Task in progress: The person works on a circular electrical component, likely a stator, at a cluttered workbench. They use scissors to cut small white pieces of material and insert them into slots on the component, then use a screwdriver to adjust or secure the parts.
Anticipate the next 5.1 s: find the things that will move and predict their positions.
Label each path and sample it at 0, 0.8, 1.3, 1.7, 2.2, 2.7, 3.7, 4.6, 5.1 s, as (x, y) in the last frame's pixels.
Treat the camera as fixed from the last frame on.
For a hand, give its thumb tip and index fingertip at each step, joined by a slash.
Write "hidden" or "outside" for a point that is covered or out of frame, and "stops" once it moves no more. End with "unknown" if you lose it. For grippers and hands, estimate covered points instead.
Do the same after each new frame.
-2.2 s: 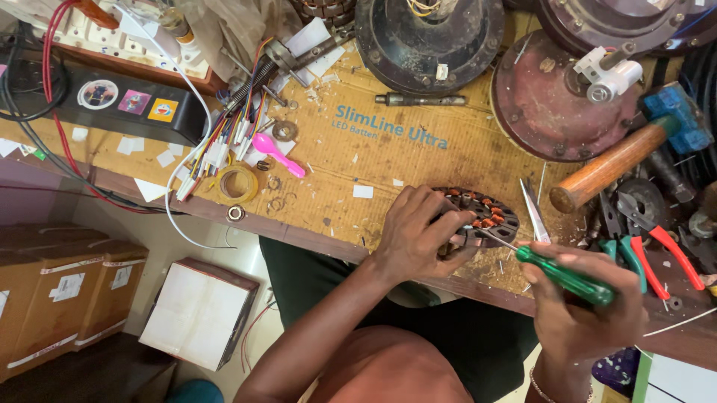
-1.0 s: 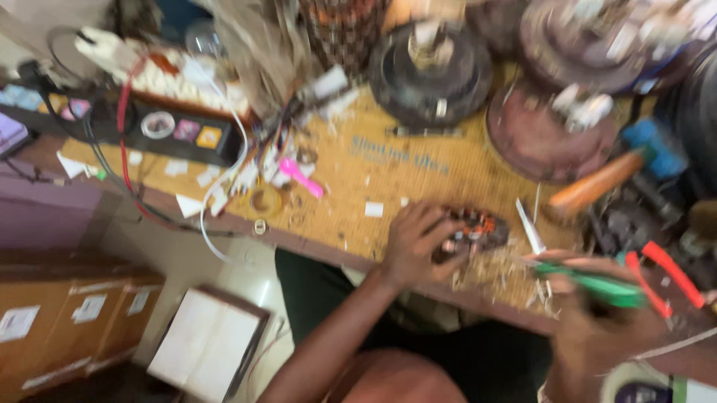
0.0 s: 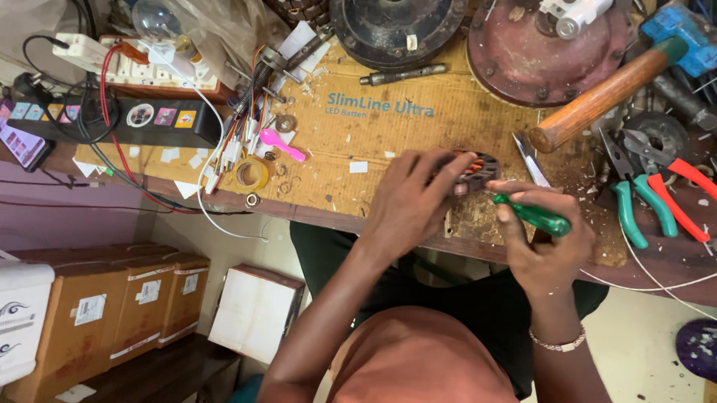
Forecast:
round stator with copper coils and shaft: (462, 171) (449, 174) (447, 176) (447, 175) (445, 179) (434, 179) (433, 181) (460, 163) (460, 163)
green-handled screwdriver: (527, 213) (531, 219) (523, 216) (492, 239) (524, 185) (521, 119) stops
left hand: (449, 197)/(464, 158) (425, 198)/(449, 163) (426, 199)/(456, 167) (431, 195)/(457, 157) (430, 208)/(443, 157) (416, 210)/(427, 175) (414, 200)/(424, 163) (412, 181)/(398, 131) (298, 163)/(290, 138)
right hand: (498, 206)/(522, 200) (512, 213)/(535, 208) (498, 209)/(519, 203) (465, 223)/(480, 224) (517, 204)/(538, 179) (466, 206)/(467, 156) (452, 200)/(432, 145) (594, 225)/(604, 213) (586, 225)/(595, 215)

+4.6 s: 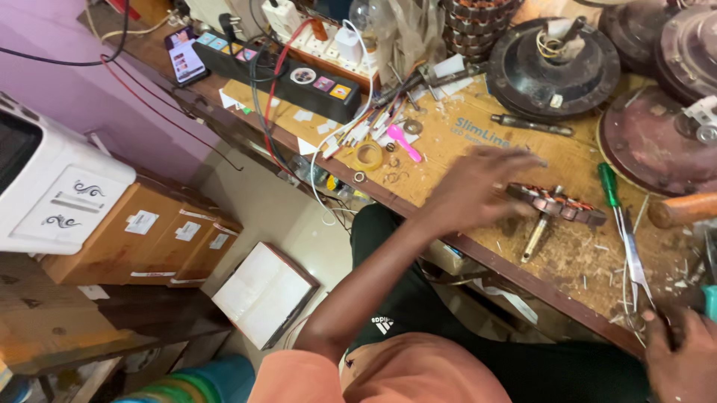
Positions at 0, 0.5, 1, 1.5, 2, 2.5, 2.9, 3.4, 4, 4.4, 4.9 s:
small white paper piece: hidden hidden hidden hidden hidden (440, 157) (440, 157) (415, 180) (414, 220) (429, 233) (467, 273)
pink plastic spoon: (403, 142) (403, 142) (406, 157) (407, 154) (440, 151) (447, 161) stops
larger notched white paper sheet: hidden hidden hidden (396, 112) (424, 131) (434, 126) stops
left hand: (520, 207)/(527, 161) (410, 161)/(413, 139) (393, 151)/(410, 128) (371, 145)/(386, 128) (425, 158)/(425, 157) (411, 186)/(432, 160) (397, 204)/(413, 181) (397, 200)/(409, 181) (396, 223)/(406, 218) (416, 236)/(417, 231) (454, 274)/(454, 268)
right hand: (652, 326)/(665, 318) (642, 324)/(654, 318) (642, 330)/(654, 327) (646, 336)/(648, 328) (655, 336)/(653, 330) (657, 340)/(653, 333) (658, 337)/(656, 330) (665, 328)/(667, 319) (710, 356)/outside (681, 384)/(700, 368) outside

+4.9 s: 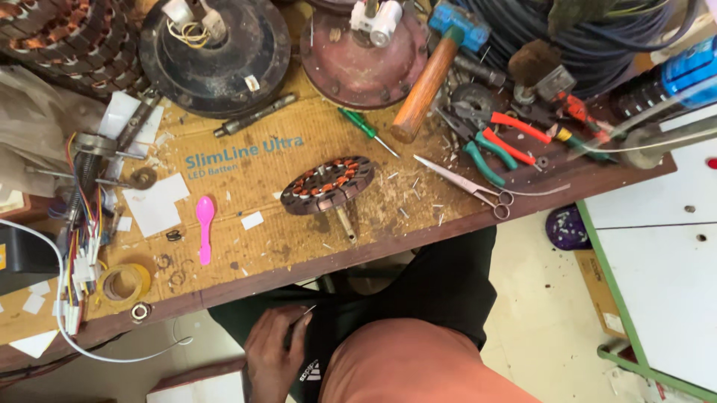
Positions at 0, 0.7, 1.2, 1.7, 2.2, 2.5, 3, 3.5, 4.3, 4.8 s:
steel scissors: (468, 186) (468, 186) (453, 187) (461, 192) (518, 189) (435, 237) (393, 284) (390, 285) (395, 268) (381, 288)
small white paper piece: (310, 310) (351, 299) (380, 311) (366, 296) (362, 262) (381, 250) (364, 251) (361, 253) (338, 250) (348, 253)
long thin white wire sleeve: (622, 140) (535, 125) (468, 258) stops
left hand: (305, 313)/(299, 311) (344, 302)/(341, 298) (369, 312)/(369, 310) (359, 299)/(360, 291) (354, 267)/(353, 254) (370, 250)/(371, 239) (360, 248)/(358, 240) (354, 249)/(354, 250) (341, 258)/(332, 245) (343, 255)/(342, 250)
right hand: (591, 146)/(590, 131) (547, 146)/(547, 141) (492, 222)/(496, 208) (487, 226)/(493, 184) (507, 215)/(518, 173) (438, 300)/(426, 271) (413, 349)/(389, 314) (409, 348)/(386, 315) (408, 328)/(386, 297) (405, 352)/(376, 312)

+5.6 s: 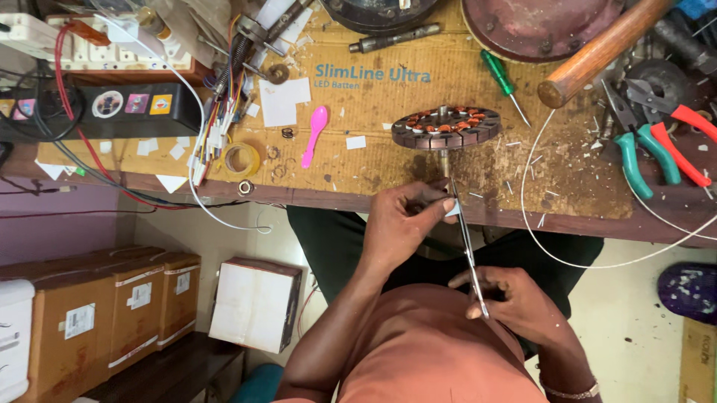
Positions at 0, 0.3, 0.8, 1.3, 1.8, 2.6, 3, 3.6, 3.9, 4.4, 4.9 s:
steel scissors: (468, 253) (497, 256) (598, 169) (590, 158) stops
small white paper piece: (453, 208) (452, 196) (415, 190) (453, 208) (459, 211) (460, 223) (457, 214) (473, 212) (477, 211) (465, 215) (442, 218)
left hand: (449, 203)/(450, 203) (443, 192)/(445, 189) (413, 193)/(410, 189) (444, 209)/(443, 202) (452, 214)/(445, 214) (454, 222)/(456, 218) (449, 219)/(447, 214) (462, 214)/(459, 206) (465, 217)/(469, 206) (459, 218)/(457, 209) (438, 217)/(439, 214)
right hand: (463, 316)/(457, 288) (484, 299)/(480, 278) (597, 221)/(619, 210) (612, 197)/(608, 182) (524, 215)/(534, 179) (470, 232)/(477, 217) (465, 220)/(467, 209) (476, 215)/(480, 205) (483, 206)/(489, 198) (472, 220)/(479, 208) (447, 225)/(457, 215)

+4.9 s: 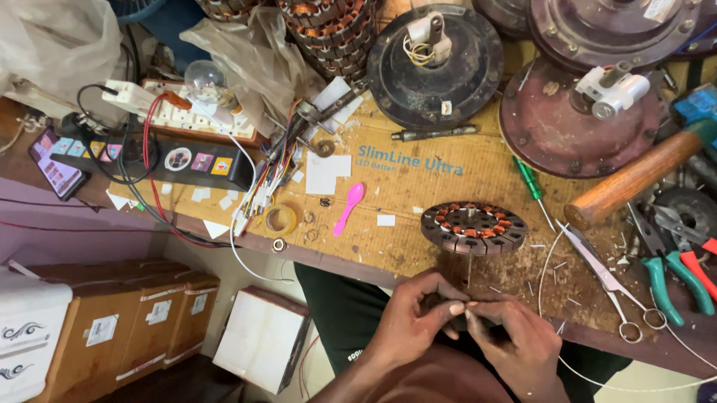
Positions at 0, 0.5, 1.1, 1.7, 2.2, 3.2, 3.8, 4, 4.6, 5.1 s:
round stator with copper coils and shaft: (473, 228) (473, 228) (473, 228) (493, 228) (473, 225) (505, 218) (505, 218) (505, 218) (507, 215) (483, 213)
small white paper piece: (466, 307) (462, 310) (518, 314) (611, 318) (478, 167) (550, 289) (525, 335) (519, 332) (582, 298) (496, 245)
left hand: (462, 305)/(463, 302) (449, 314)/(446, 308) (512, 318)/(509, 307) (467, 250)/(477, 206) (464, 246)/(465, 211) (464, 270)/(455, 252) (520, 344)/(525, 324) (518, 337)/(521, 321) (491, 232)/(513, 202) (479, 230)/(474, 202)
right hand: (470, 314)/(481, 308) (471, 315)/(471, 305) (520, 319)/(526, 302) (606, 313)/(606, 325) (486, 164)/(496, 163) (551, 285)/(558, 281) (531, 333)/(530, 335) (524, 328)/(519, 332) (583, 304)/(590, 299) (506, 247)/(515, 246)

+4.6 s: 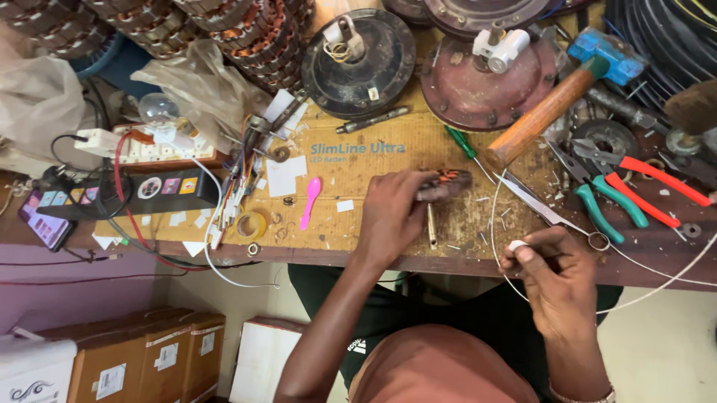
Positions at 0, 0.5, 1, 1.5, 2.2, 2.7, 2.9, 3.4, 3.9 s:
round stator with copper coils and shaft: (439, 186) (419, 188) (427, 189) (419, 184) (429, 185) (431, 188) (432, 189) (432, 196) (437, 196)
small white paper piece: (516, 245) (426, 210) (436, 207) (436, 201) (432, 189) (426, 192) (427, 195) (430, 203) (435, 202)
left hand: (425, 202)/(433, 171) (414, 202)/(404, 178) (414, 205)/(418, 170) (415, 192)/(421, 166) (415, 200)/(422, 172) (416, 204)/(425, 173) (420, 208)/(424, 170) (416, 212)/(422, 183) (419, 211)/(423, 183)
right hand: (518, 250)/(523, 244) (436, 210)/(439, 206) (444, 204)/(446, 200) (444, 203)/(448, 198) (449, 194)/(441, 184) (446, 199)/(436, 186) (442, 198)/(437, 188) (444, 207)/(442, 195) (460, 210)/(444, 197)

